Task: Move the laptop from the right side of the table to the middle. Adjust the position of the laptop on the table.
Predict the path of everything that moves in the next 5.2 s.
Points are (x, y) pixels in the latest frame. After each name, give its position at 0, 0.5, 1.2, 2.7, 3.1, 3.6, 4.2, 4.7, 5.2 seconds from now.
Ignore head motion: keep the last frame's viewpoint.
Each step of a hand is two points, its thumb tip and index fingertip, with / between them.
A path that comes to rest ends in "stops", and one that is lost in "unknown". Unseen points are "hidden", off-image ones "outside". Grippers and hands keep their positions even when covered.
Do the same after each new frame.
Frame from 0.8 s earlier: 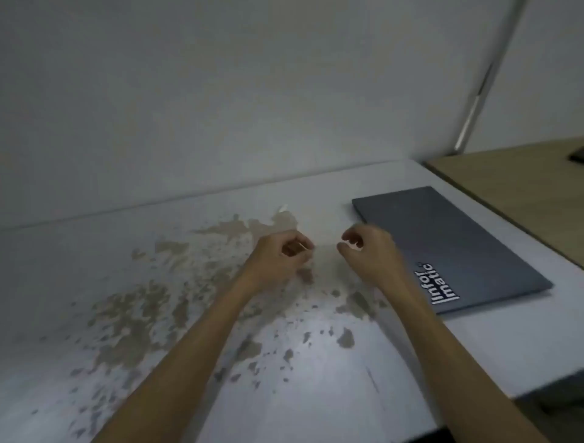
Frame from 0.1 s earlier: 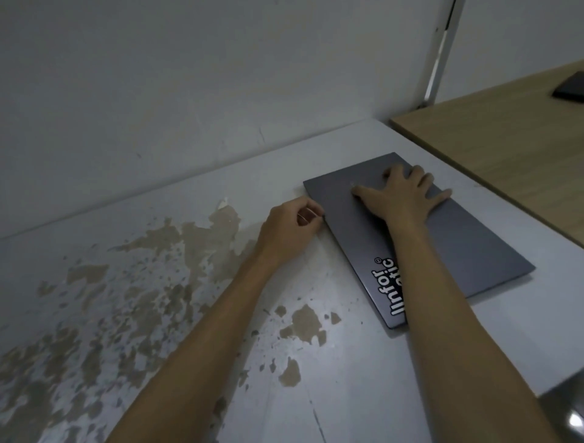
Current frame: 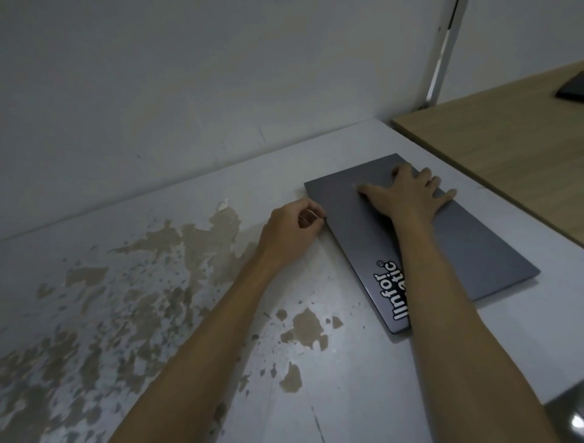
gray laptop with sticker: (406, 231) (406, 232) (318, 251) (250, 289) (106, 327) (74, 324) (37, 346) (27, 345) (55, 273)
left hand: (319, 221)/(322, 218) (302, 217)/(306, 215) (226, 216)/(221, 204) (177, 241)/(185, 241) (20, 295)/(33, 300) (6, 309)/outside outside (10, 422)/outside (50, 332)/(1, 281)
right hand: (360, 186)/(401, 173) (374, 178)/(427, 169) (250, 191)/(280, 195) (302, 209)/(341, 204) (158, 236)/(202, 227) (135, 250)/(163, 223) (122, 313)/(149, 256) (117, 380)/(132, 307) (130, 303)/(146, 252)

